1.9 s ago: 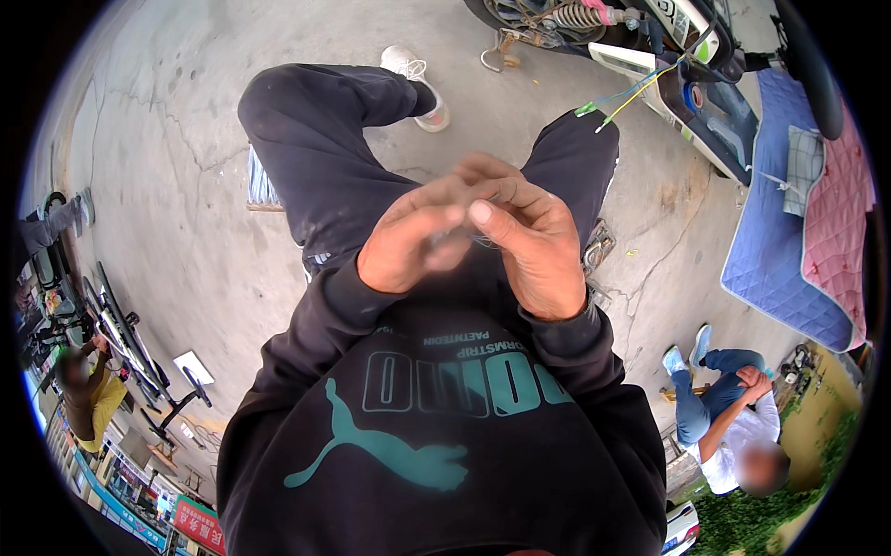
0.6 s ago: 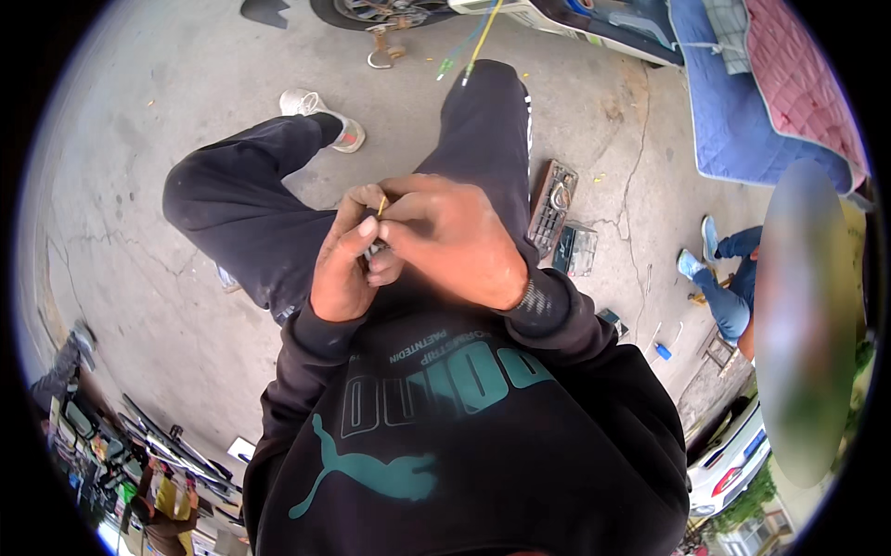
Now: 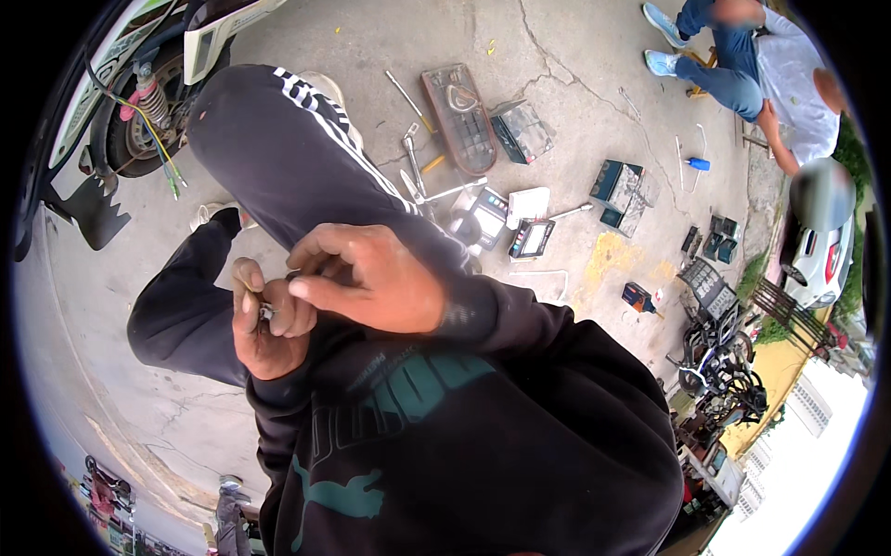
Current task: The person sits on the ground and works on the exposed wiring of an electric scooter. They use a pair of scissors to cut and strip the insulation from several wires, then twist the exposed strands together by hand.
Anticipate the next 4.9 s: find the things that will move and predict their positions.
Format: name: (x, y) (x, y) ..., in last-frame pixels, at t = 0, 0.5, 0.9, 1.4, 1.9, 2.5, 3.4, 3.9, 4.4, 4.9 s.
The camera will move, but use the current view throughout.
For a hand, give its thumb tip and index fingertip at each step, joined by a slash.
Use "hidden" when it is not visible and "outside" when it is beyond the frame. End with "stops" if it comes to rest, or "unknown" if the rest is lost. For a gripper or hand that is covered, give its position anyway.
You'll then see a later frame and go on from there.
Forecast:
metal scissors with brown handles: (416, 193) (416, 193) (416, 208) (397, 336) (283, 240) (287, 227) (313, 243) (311, 222) (299, 242) (301, 260)
small electrical part with short wires: (267, 303) (324, 277) (335, 307) (260, 301) (204, 301) (208, 281) (211, 281) (209, 287) (211, 291) (207, 294)
left hand: (244, 301)/(255, 285) (309, 262)/(323, 257) (333, 310)/(346, 302) (251, 306)/(267, 299) (189, 304)/(204, 307) (195, 285)/(200, 262) (196, 284)/(209, 284) (192, 287)/(210, 296) (197, 291)/(208, 292) (191, 299)/(205, 288)
right hand: (303, 290)/(303, 267) (451, 222)/(456, 221) (426, 212)/(435, 204) (476, 213)/(466, 168) (288, 271)/(236, 232) (299, 247)/(236, 219) (311, 288)/(263, 238) (288, 305)/(272, 237) (299, 285)/(251, 236) (294, 336)/(263, 268)

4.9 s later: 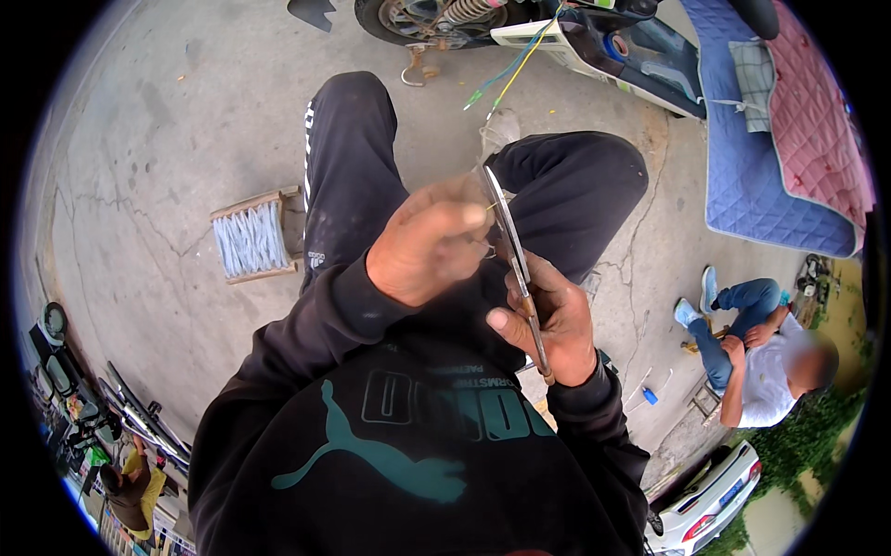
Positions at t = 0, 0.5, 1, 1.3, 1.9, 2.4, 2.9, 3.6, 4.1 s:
metal scissors with brown handles: (519, 271) (643, 234) (493, 267) (586, 216) (539, 189) (559, 231) (552, 242) (655, 164) (611, 19)
small electrical part with short wires: (489, 225) (441, 207) (438, 225) (434, 227) (255, 263) (265, 232) (268, 231) hidden hidden
black cable with yellow, green and blue wires: (548, 25) (548, 25) (548, 25) (548, 25) (548, 25) (548, 25) (548, 25) (548, 25) outside
left hand: (474, 209)/(477, 214) (425, 206)/(421, 214) (419, 210)/(434, 208) (418, 221)/(420, 220) (243, 254)/(257, 251) (262, 241)/(261, 216) (276, 232)/(265, 219) (248, 185)/(243, 165) (548, 23)/(560, 0)
right hand: (491, 319)/(501, 248) (615, 248)/(622, 203) (473, 298)/(483, 233) (559, 242)/(552, 198) (510, 219)/(519, 181) (528, 250)/(548, 206) (515, 263)/(542, 215) (621, 148)/(641, 136) (593, 19)/(589, 4)

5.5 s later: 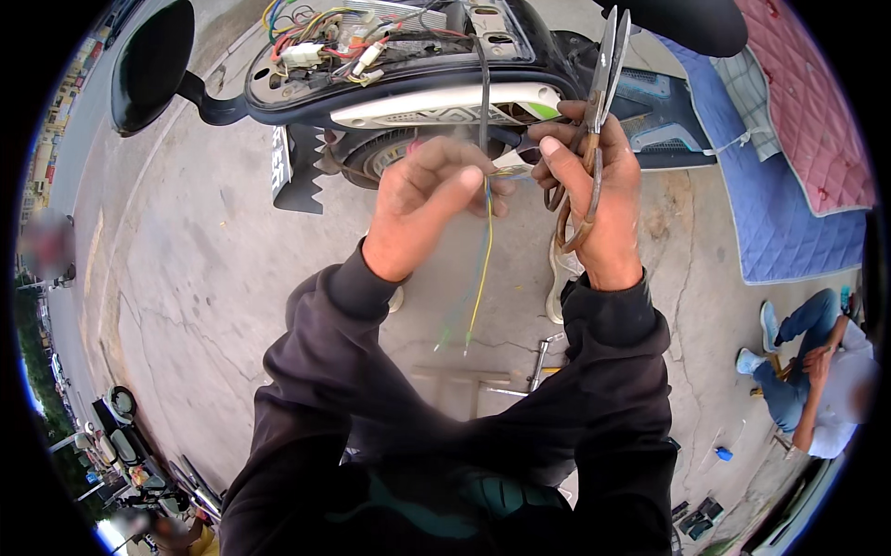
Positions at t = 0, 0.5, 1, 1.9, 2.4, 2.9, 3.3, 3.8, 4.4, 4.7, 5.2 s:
metal scissors with brown handles: (594, 128) (572, 214) (558, 210) (549, 239) (602, 183) (554, 146) (536, 169) (522, 187) (527, 202) (529, 217) (533, 213)
black cable with yellow, green and blue wires: (486, 167) (490, 171) (489, 161) (492, 155) (472, 158) (479, 163) (456, 150) (454, 152) (461, 149) (468, 148) (470, 149)
left hand: (473, 173)/(487, 170) (491, 172)/(494, 156) (490, 179)/(490, 164) (491, 167)/(500, 158) (478, 172)/(480, 161) (483, 183)/(484, 169) (462, 157)/(466, 149) (458, 152)/(465, 143) (463, 156)/(472, 155) stops
right hand: (541, 147)/(554, 115) (557, 243)/(584, 184) (552, 240)/(572, 179) (519, 273)/(535, 226) (556, 202)/(576, 160) (511, 171)/(521, 130) (521, 194)/(540, 144) (532, 215)/(535, 163) (525, 233)/(528, 180) (508, 252)/(519, 193) (521, 237)/(541, 185)

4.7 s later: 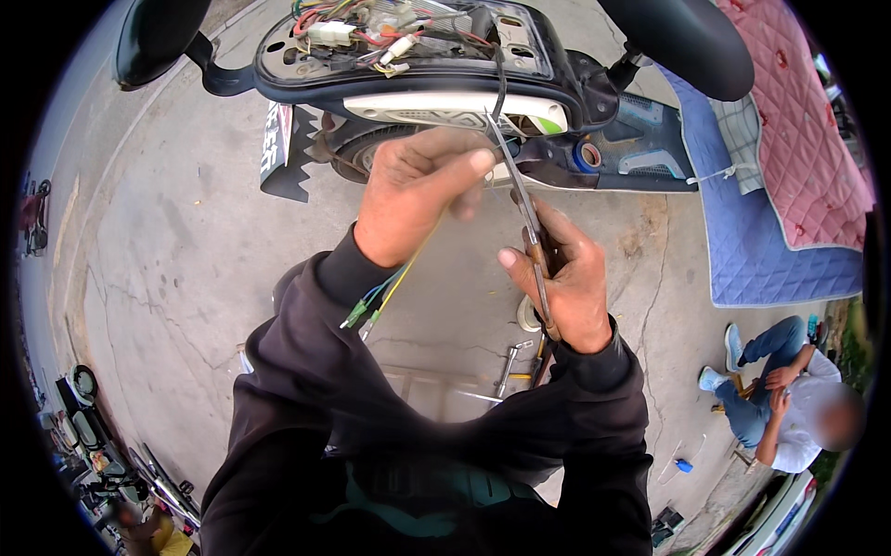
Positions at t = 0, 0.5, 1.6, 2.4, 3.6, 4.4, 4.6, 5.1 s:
metal scissors with brown handles: (530, 227) (536, 223) (550, 161) (528, 195) (529, 206) (528, 196) (527, 192) (519, 200)
black cable with yellow, green and blue wires: (484, 153) (487, 154) (483, 157) (467, 137) (490, 141) (475, 140) stops
left hand: (483, 159)/(495, 155) (482, 158)/(493, 157) (483, 171)/(479, 163) (469, 142)/(477, 138) (487, 144)/(500, 152) (472, 149)/(480, 147) stops
right hand: (507, 259)/(522, 203) (523, 246)/(543, 197) (510, 181)/(519, 141) (522, 217)/(542, 168) (513, 239)/(532, 190) (512, 215)/(534, 165) (519, 213)/(535, 168) (506, 226)/(522, 175)

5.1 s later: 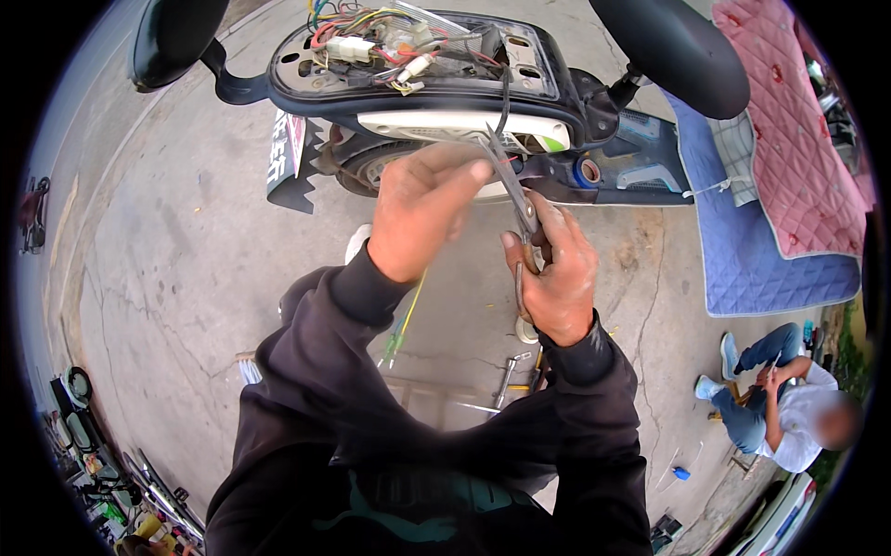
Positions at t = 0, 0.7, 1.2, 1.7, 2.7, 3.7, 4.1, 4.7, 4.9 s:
metal scissors with brown handles: (525, 217) (585, 207) (534, 189) (581, 189) (519, 206) (540, 242) (592, 233) (589, 195) (582, 192)
black cable with yellow, green and blue wires: (484, 161) (482, 160) (483, 182) (503, 190) (478, 163) (503, 176) (481, 172) (507, 190) (505, 183)
left hand: (485, 166)/(494, 165) (479, 164)/(490, 170) (489, 182)/(493, 172) (506, 200)/(504, 187) (479, 166)/(490, 167) (504, 183)/(510, 180) (482, 179)/(487, 173) (503, 213)/(498, 187) (501, 206)/(516, 191)
right hand: (512, 242)/(529, 193) (552, 211)/(563, 177) (499, 211)/(500, 180) (537, 207)/(547, 169) (518, 226)/(534, 183) (515, 277)/(534, 224) (557, 245)/(573, 207) (549, 203)/(559, 170) (541, 203)/(554, 166)

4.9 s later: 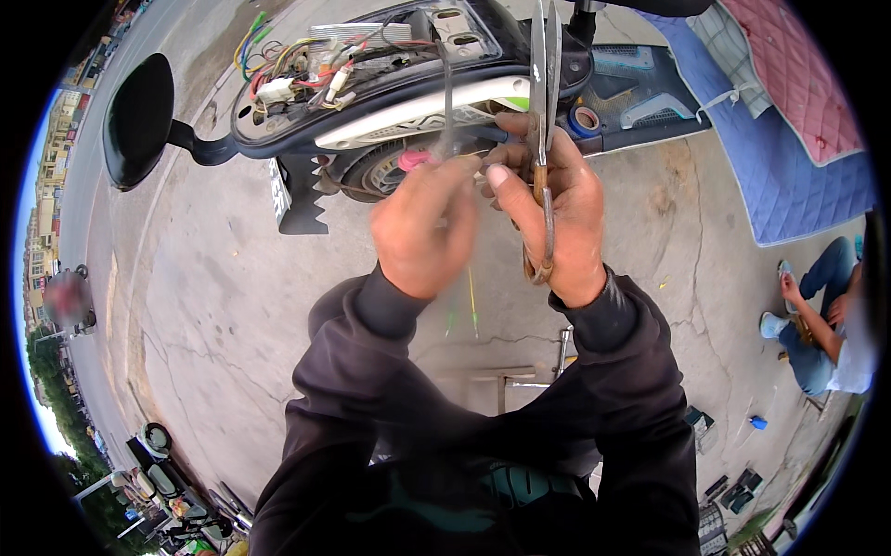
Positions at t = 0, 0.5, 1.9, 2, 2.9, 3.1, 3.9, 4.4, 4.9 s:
metal scissors with brown handles: (540, 143) (536, 171) (524, 184) (523, 185) (532, 227) (508, 215) (495, 226) (546, 214) (498, 227)
black cable with yellow, green and blue wires: (457, 160) (422, 138) (435, 126) (435, 127) (423, 147) (430, 149) (431, 148) (417, 155) (424, 152)
left hand: (465, 183)/(469, 164) (437, 156)/(429, 140) (444, 147)/(448, 130) (445, 142)/(448, 132) (433, 162)/(435, 154) (438, 169)/(437, 160) (438, 174)/(439, 169) (424, 174)/(426, 176) (432, 180)/(432, 172)
right hand: (493, 169)/(505, 125) (518, 188)/(534, 136) (523, 205)/(525, 156) (522, 207)/(524, 157) (511, 249)/(526, 205) (497, 234)/(508, 185) (484, 247)/(493, 200) (523, 218)/(537, 197) (483, 250)/(496, 202)

